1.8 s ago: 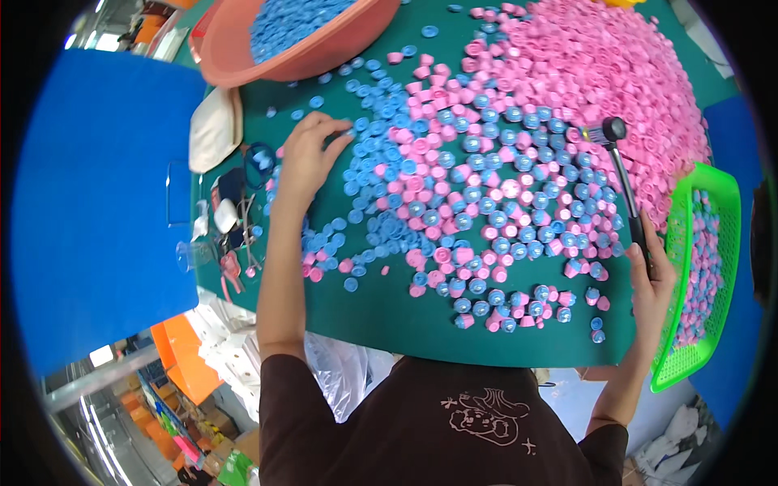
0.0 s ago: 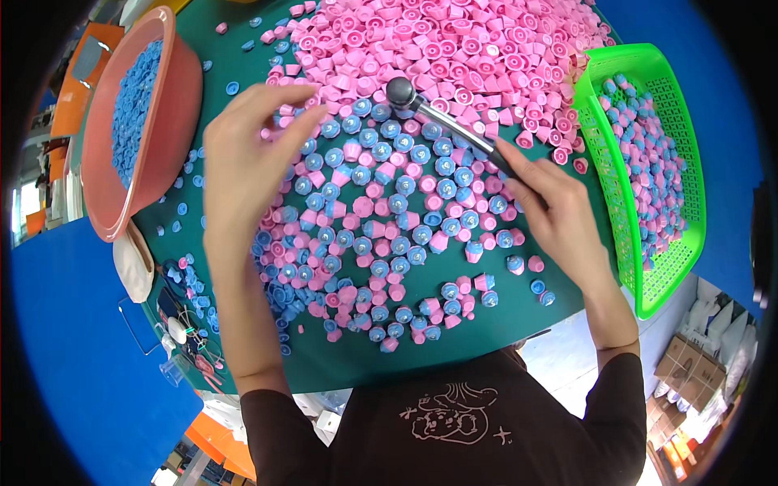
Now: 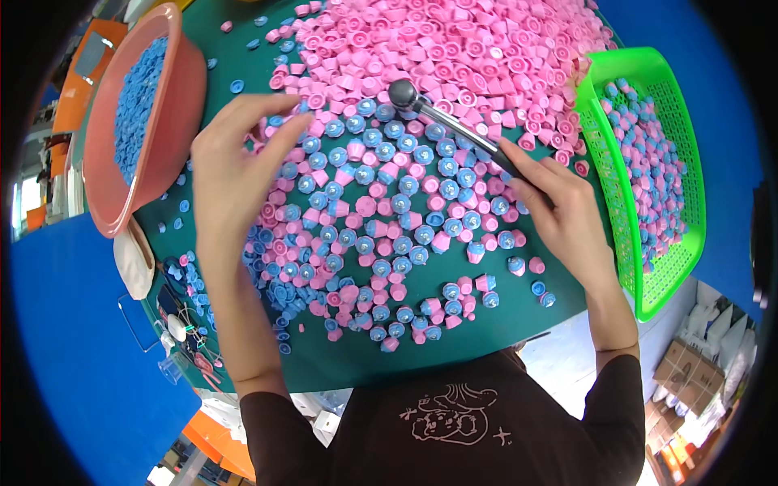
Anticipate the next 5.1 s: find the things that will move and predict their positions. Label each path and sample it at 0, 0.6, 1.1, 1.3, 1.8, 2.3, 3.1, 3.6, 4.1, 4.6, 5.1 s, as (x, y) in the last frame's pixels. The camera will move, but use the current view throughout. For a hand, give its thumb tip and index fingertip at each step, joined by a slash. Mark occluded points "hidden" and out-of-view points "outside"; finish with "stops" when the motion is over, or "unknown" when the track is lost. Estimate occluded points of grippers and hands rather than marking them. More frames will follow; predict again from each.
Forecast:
small hammer with black grip: (464, 134) (516, 118) (508, 127) (499, 133) (509, 139) (501, 149) (506, 141) (502, 143) (531, 138) (526, 134) (538, 123)
blue plastic cap: hidden (197, 248) (368, 127) (416, 113) (417, 113) (426, 126) hidden hidden hidden hidden hidden
left hand: (299, 125)/(289, 105) (196, 251)/(187, 249) (362, 145)/(355, 114) (412, 129)/(412, 101) (419, 126)/(410, 105) (434, 133)/(414, 117) (242, 284)/(222, 274) (226, 282)/(213, 278) (248, 256)/(233, 247) (212, 259)/(205, 252) (231, 322)/(220, 327)
right hand: (522, 188)/(511, 144) (549, 181)/(548, 137) (542, 190)/(542, 147) (539, 191)/(534, 147) (545, 200)/(542, 158) (539, 208)/(538, 163) (541, 205)/(539, 163) (542, 205)/(540, 161) (557, 193)/(557, 153) (558, 190)/(558, 150) (564, 182)/(565, 144)

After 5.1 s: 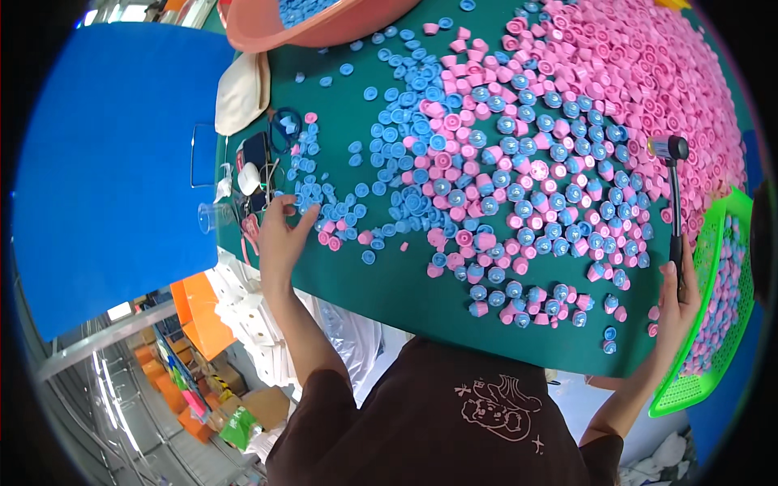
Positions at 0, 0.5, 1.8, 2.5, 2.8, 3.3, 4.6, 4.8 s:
blue plastic cap: hidden hidden (374, 159) (359, 153) (358, 141) (627, 143) hidden hidden
blue plastic cap: hidden hidden hidden hidden hidden hidden (362, 122) (341, 125)
left hand: (316, 204)/(297, 202) (329, 143)/(328, 132) (378, 168)/(369, 155) (361, 163)/(357, 146) (358, 149)/(353, 132) (625, 153)/(622, 131) (359, 132)/(353, 117) (353, 130)/(344, 116)

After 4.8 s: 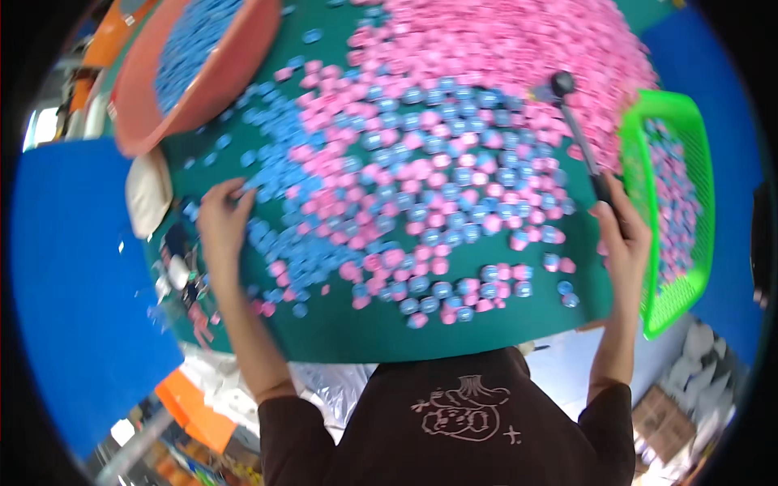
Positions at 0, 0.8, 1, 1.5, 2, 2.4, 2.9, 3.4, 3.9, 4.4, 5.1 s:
small hammer with black grip: (583, 148) (564, 157) (560, 157) (520, 127) (507, 121) (503, 128) (479, 110) (476, 110) (452, 117) (404, 107) (474, 111)
blue plastic cap: (247, 186) (382, 173) (323, 160) (395, 112) (395, 104) (401, 106) (377, 110) stops
blue plastic cap: hidden hidden hidden hidden hidden hidden hidden hidden (256, 167) (246, 152) (353, 124)
left hand: (253, 191)/(241, 180) (378, 177)/(382, 150) (334, 169)/(329, 144) (392, 121)/(393, 99) (398, 104)/(390, 89) (405, 106)/(395, 94) (364, 102)/(348, 85) (236, 180)/(229, 175) (251, 167)/(248, 162) (252, 164)/(241, 155) (357, 136)/(355, 113)
right hand: (601, 209)/(607, 176) (587, 213)/(591, 181) (585, 215)/(588, 182) (557, 185)/(556, 145) (547, 175)/(546, 134) (544, 182)/(541, 141) (525, 172)/(518, 127) (526, 164)/(516, 121) (503, 165)/(491, 125) (474, 149)/(453, 108) (526, 165)/(517, 123)

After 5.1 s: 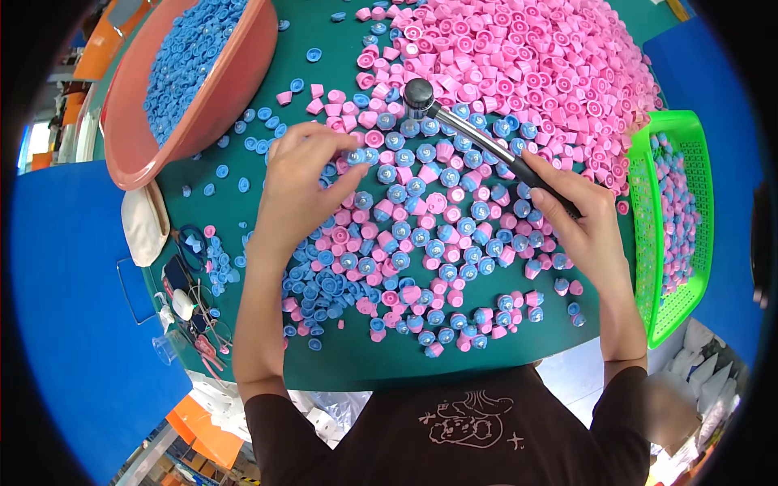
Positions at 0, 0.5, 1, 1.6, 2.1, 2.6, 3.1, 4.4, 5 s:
small hammer with black grip: (484, 142) (470, 156) (466, 156) (433, 159) (464, 119) (401, 122) (458, 114) (413, 115) (430, 130)
blue plastic cap: (357, 158) (369, 144) (372, 136) (353, 153) (353, 153) hidden hidden hidden hidden
blue plastic cap: hidden hidden hidden hidden (244, 182) (233, 191) (355, 140) hidden hidden
left hand: (362, 171)/(359, 147) (373, 149)/(360, 138) (375, 142)/(365, 128) (259, 162)/(245, 154) (250, 183)/(240, 172) (237, 195)/(227, 184) (360, 154)/(351, 128) (296, 133)/(285, 111) (233, 185)/(223, 178)
right hand: (536, 197)/(527, 155) (522, 210)/(514, 166) (521, 210)/(513, 166) (498, 206)/(481, 165) (519, 172)/(507, 131) (471, 154)/(446, 116) (514, 166)/(504, 124) (479, 174)/(457, 133) (500, 175)/(476, 135)

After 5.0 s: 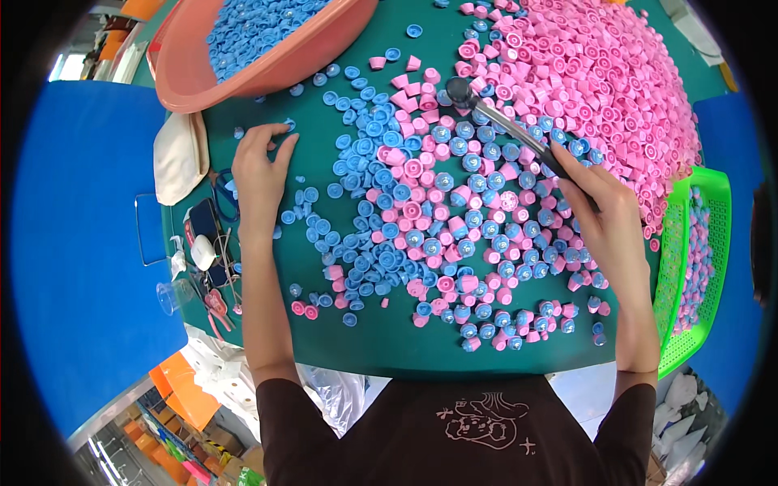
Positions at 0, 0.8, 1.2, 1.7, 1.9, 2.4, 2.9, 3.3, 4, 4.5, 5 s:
small hammer with black grip: (515, 132) (518, 129) (517, 110) (547, 123) (545, 123) (538, 130) (508, 127) (548, 116) (534, 123) (537, 123) (497, 127)
blue plastic cap: (289, 125) (296, 142) (309, 127) (444, 109) (440, 95) (455, 103) hidden hidden hidden hidden hidden
left hand: (293, 139)/(283, 129) (291, 139)/(285, 135) (317, 140)/(308, 122) (442, 123)/(447, 102) (440, 109)/(441, 86) (454, 114)/(455, 94) (320, 122)/(313, 105) (253, 176)/(246, 172) (267, 186)/(256, 180) (306, 206)/(298, 192) (275, 179)/(267, 174)
right hand: (568, 188)/(556, 148) (571, 184)/(562, 143) (561, 168)/(552, 130) (585, 187)/(583, 148) (584, 184)/(583, 146) (575, 189)/(574, 149) (559, 184)/(548, 144) (583, 180)/(583, 139) (576, 188)/(574, 149) (576, 189)/(575, 149) (549, 180)/(539, 141)

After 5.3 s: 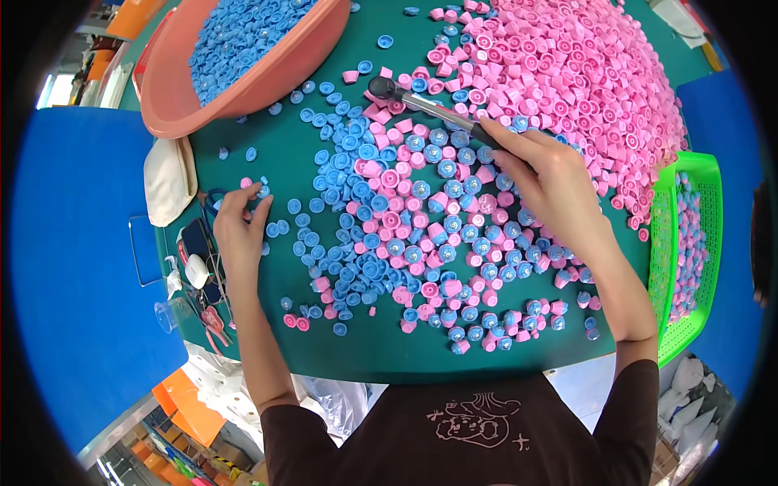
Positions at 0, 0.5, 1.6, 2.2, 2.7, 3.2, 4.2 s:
small hammer with black grip: (446, 115) (475, 113) (536, 95) (490, 95) (507, 90) (454, 87) (523, 119)
blue plastic cap: (264, 191) (389, 107) hidden hidden hidden hidden hidden
blue plastic cap: hidden hidden hidden hidden hidden (310, 258) (297, 247)
left hand: (265, 199)/(256, 187) (392, 119)/(384, 100) (296, 248)/(288, 237) (294, 257)/(287, 246) (295, 234)/(289, 224) (308, 270)/(300, 250) (297, 253)/(285, 242)
right hand: (507, 160)/(489, 125) (529, 167)/(518, 125) (571, 155)/(566, 119) (538, 143)/(528, 107) (550, 138)/(541, 101) (509, 124)/(493, 92) (569, 171)/(561, 135)

